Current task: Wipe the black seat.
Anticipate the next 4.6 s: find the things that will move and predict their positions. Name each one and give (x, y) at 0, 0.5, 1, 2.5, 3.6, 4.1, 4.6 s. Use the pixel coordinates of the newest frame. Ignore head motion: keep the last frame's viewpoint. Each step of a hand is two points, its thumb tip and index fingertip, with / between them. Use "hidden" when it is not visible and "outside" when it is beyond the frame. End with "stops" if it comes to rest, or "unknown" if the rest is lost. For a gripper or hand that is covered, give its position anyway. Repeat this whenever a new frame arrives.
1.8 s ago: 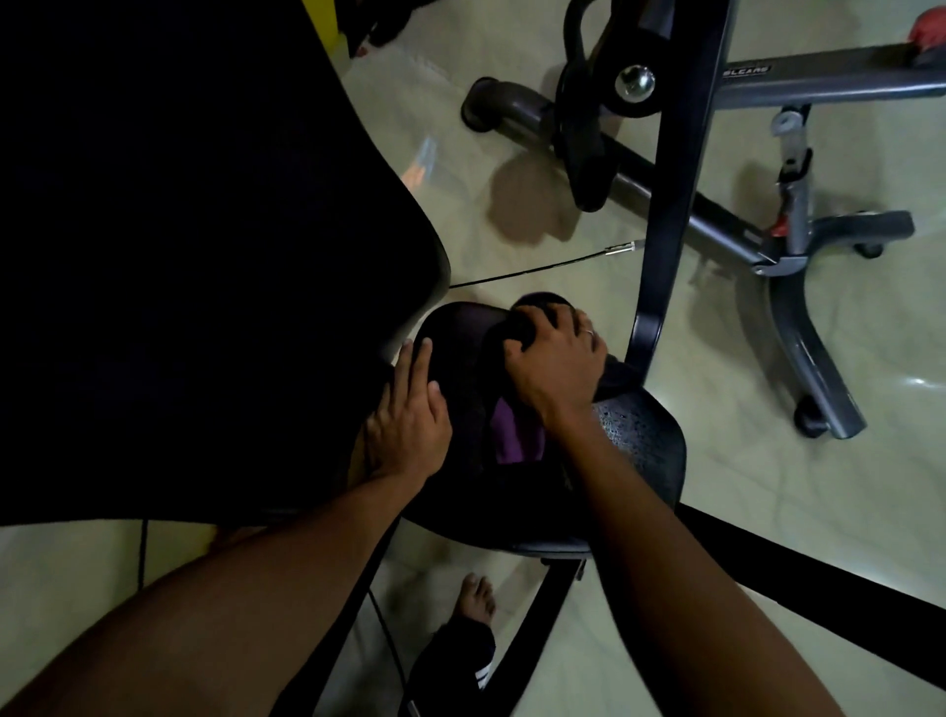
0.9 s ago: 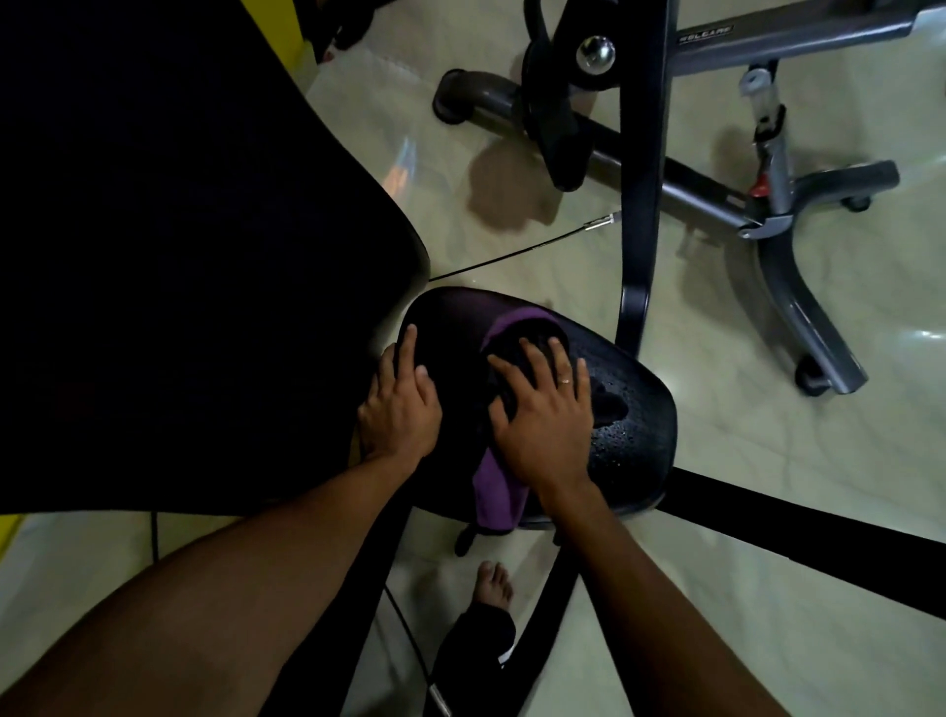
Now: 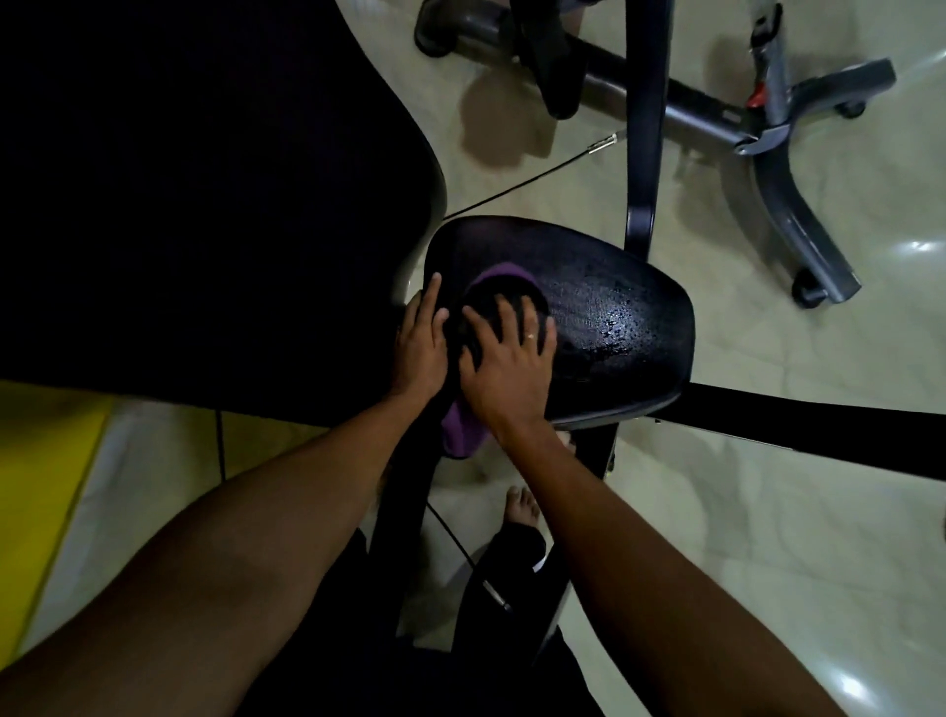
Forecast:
purple and black cloth: (495, 350) (518, 363) (540, 372) (543, 346) (596, 297) (657, 332) (631, 316)
left hand: (441, 311)/(434, 277) (443, 309)/(436, 275) (442, 308)/(435, 273) (450, 309)/(436, 273) (543, 294)/(529, 251) stops
right hand: (466, 351)/(474, 312) (473, 374)/(499, 324) (515, 435)/(523, 361) (522, 329)/(524, 284) (561, 247)/(576, 224) (638, 284)/(653, 257) (607, 264)/(622, 237)

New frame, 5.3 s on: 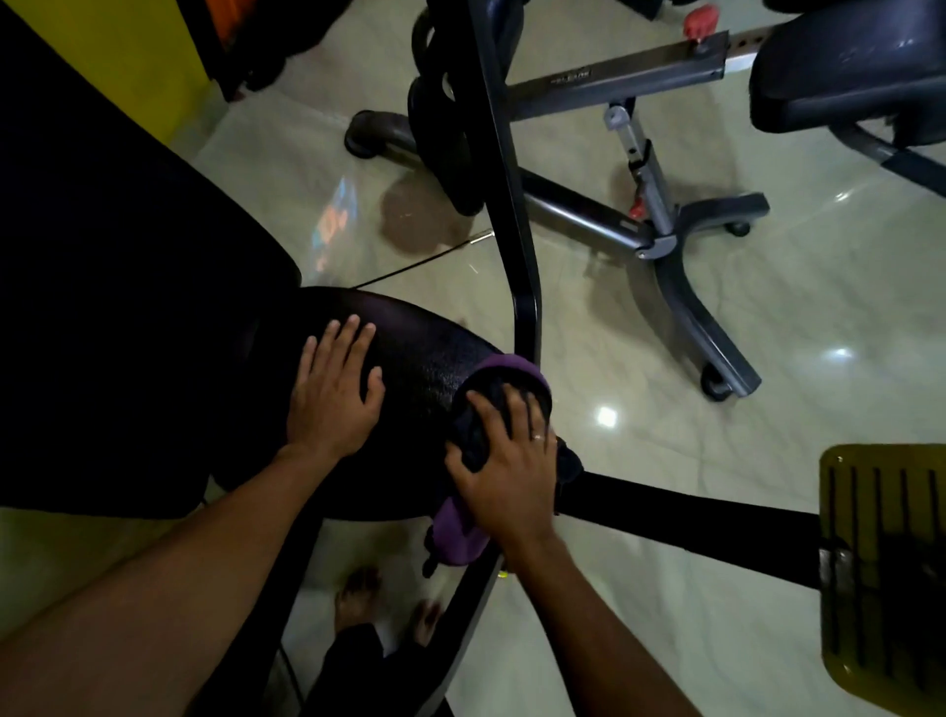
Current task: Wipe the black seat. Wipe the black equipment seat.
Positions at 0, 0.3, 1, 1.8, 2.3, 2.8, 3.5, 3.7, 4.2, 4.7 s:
purple and black cloth: (491, 446) (478, 426) (444, 504) (479, 448) (485, 427) (543, 546) outside outside outside outside
left hand: (371, 372)/(362, 332) (378, 418)/(375, 378) (377, 433)/(379, 390) (377, 433)/(380, 387) (380, 439)/(381, 394) (444, 481)/(445, 424) (898, 698)/(873, 619) outside outside outside
right hand: (455, 440)/(474, 392) (467, 378)/(497, 352) (421, 469)/(483, 470) (421, 455)/(451, 412) (437, 438)/(445, 389) (532, 510)/(527, 457) outside outside outside outside

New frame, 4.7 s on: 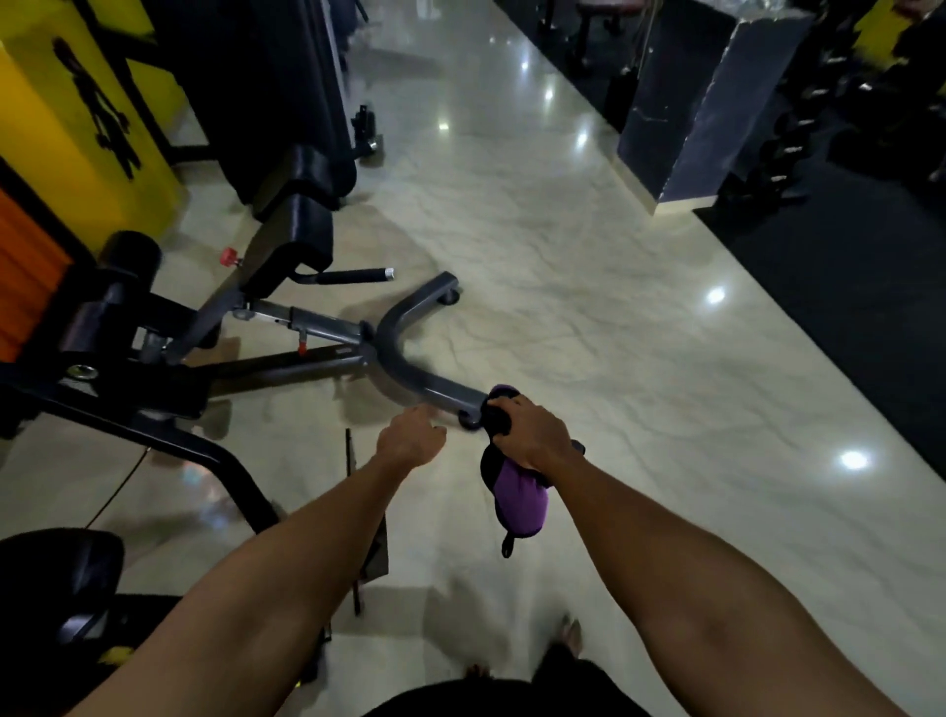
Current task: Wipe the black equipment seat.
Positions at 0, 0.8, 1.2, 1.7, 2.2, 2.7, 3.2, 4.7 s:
purple and black cloth: (516, 467) (438, 321) (348, 247) (312, 243) (309, 219) (312, 223) (309, 243) (290, 216)
left hand: (440, 430)/(433, 412) (381, 323)/(366, 319) (316, 271)/(307, 271) (281, 239)/(272, 236) (279, 216)/(273, 210) (279, 217)/(275, 213) (277, 216)/(273, 212) (256, 247)/(247, 245)
right hand: (496, 438)/(491, 404) (415, 302)/(401, 282) (332, 223)/(324, 203) (302, 228)/(299, 208) (293, 192)/(302, 187) (295, 209)/(302, 203) (300, 225)/(327, 229) (268, 218)/(267, 204)

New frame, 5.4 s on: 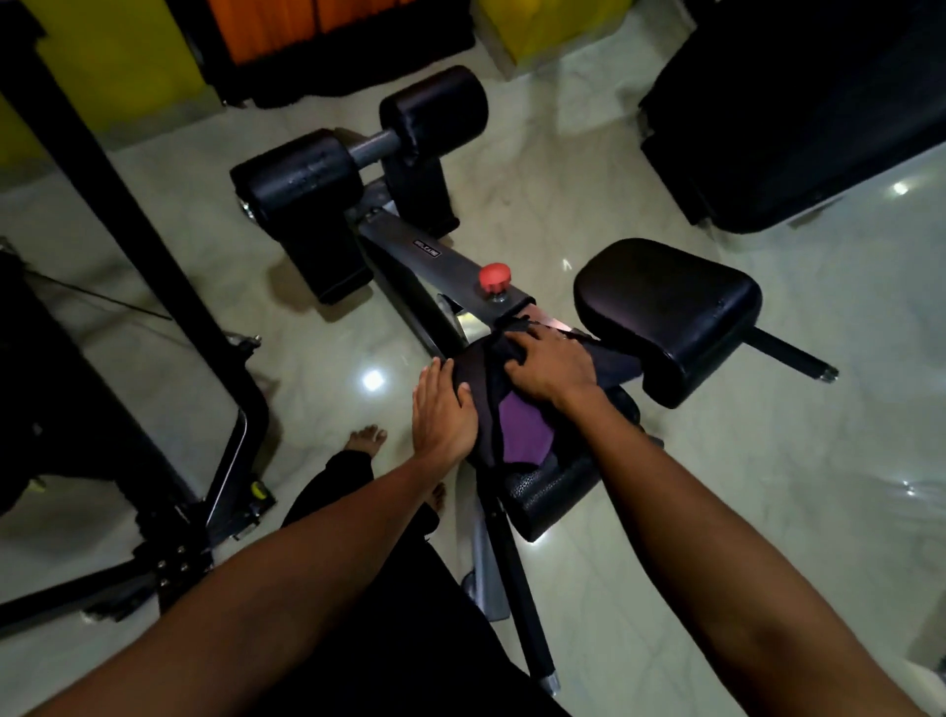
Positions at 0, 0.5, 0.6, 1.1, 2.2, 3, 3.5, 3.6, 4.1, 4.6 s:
purple and black cloth: (532, 396) (543, 398) (507, 381) (543, 390) (474, 385) (562, 319) (600, 306) (603, 304) (677, 290) (640, 276)
left hand: (458, 383)/(444, 358) (453, 384)/(439, 360) (453, 384)/(440, 360) (455, 384)/(440, 362) (397, 367)/(404, 357) (507, 291)/(513, 284) (562, 279)/(565, 273) (562, 281)/(565, 274) (590, 267)/(590, 262) (622, 247)/(612, 251)
right hand: (508, 362)/(508, 335) (504, 373)/(498, 345) (475, 356)/(474, 335) (522, 356)/(518, 332) (424, 411)/(432, 366) (574, 303)/(588, 273) (583, 312)/(598, 290) (565, 320)/(583, 301) (657, 279)/(666, 265) (634, 249)/(635, 240)

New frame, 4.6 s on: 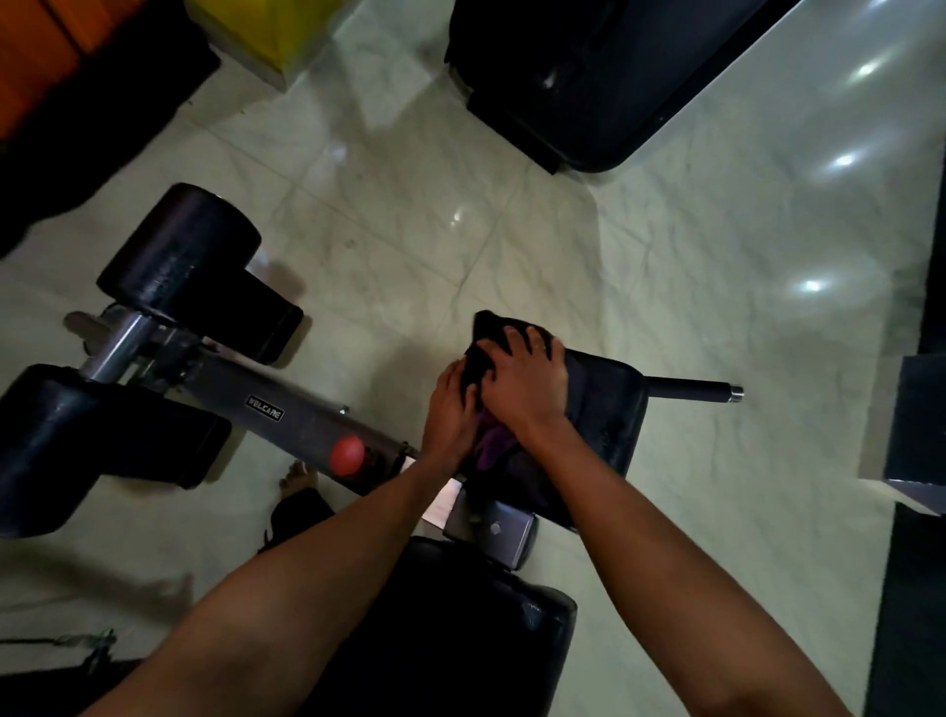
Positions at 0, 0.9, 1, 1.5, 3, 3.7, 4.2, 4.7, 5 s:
purple and black cloth: (510, 396) (572, 414) (566, 432) (591, 416) (602, 491) (595, 473) (542, 482) (360, 504) (220, 533)
left hand: (475, 379)/(469, 363) (482, 385)/(476, 354) (482, 384)/(475, 352) (517, 401)/(507, 371) (549, 420)/(549, 378) (554, 422)/(546, 380) (463, 448)/(476, 418) (267, 488)/(263, 452) (112, 513)/(113, 484)
right hand: (489, 373)/(488, 347) (549, 396)/(558, 363) (537, 422)/(542, 388) (583, 402)/(614, 369) (612, 471)/(636, 465) (602, 452)/(642, 435) (517, 478)/(530, 424) (333, 508)/(320, 446) (203, 526)/(175, 459)

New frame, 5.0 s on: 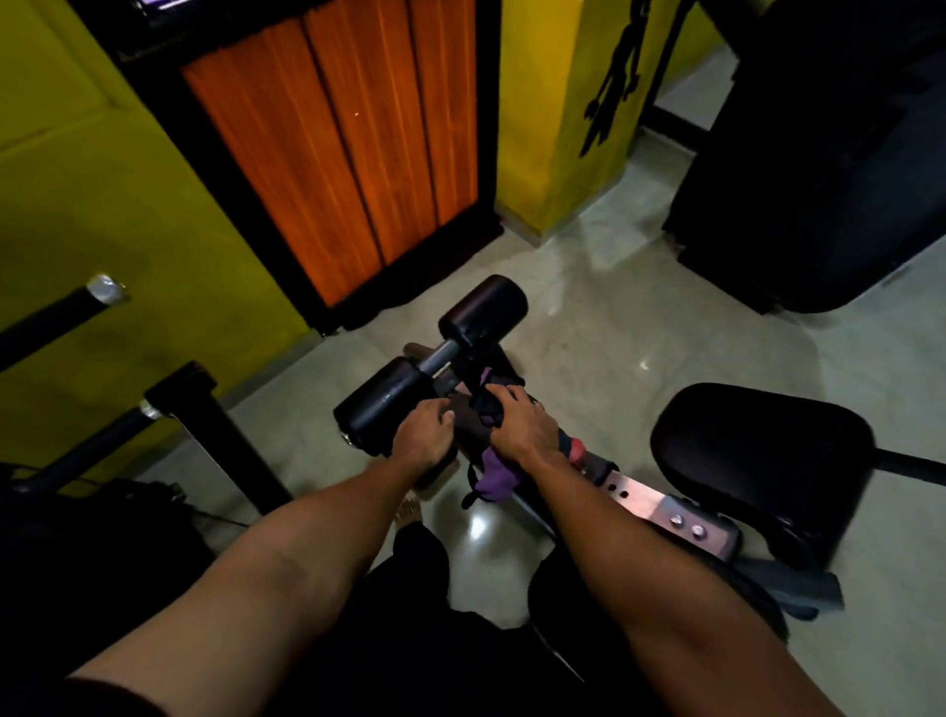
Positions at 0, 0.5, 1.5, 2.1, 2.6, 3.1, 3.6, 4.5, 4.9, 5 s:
purple and black cloth: (500, 441) (400, 417) (386, 391) (385, 390) (379, 397) (362, 424) (376, 409) (377, 412) (380, 421) (368, 432)
left hand: (450, 410)/(447, 402) (368, 403)/(368, 404) (352, 389)/(358, 394) (353, 399)/(354, 396) (351, 384)/(355, 395) (339, 374)/(356, 399) (340, 377)/(353, 395) (355, 388)/(354, 399) stops
right hand: (495, 429)/(490, 387) (401, 405)/(401, 372) (390, 370)/(399, 355) (384, 384)/(397, 365) (366, 400)/(379, 383) (350, 432)/(364, 410) (364, 416)/(384, 397) (363, 415)/(378, 395) (366, 432)/(383, 410) (350, 446)/(363, 421)

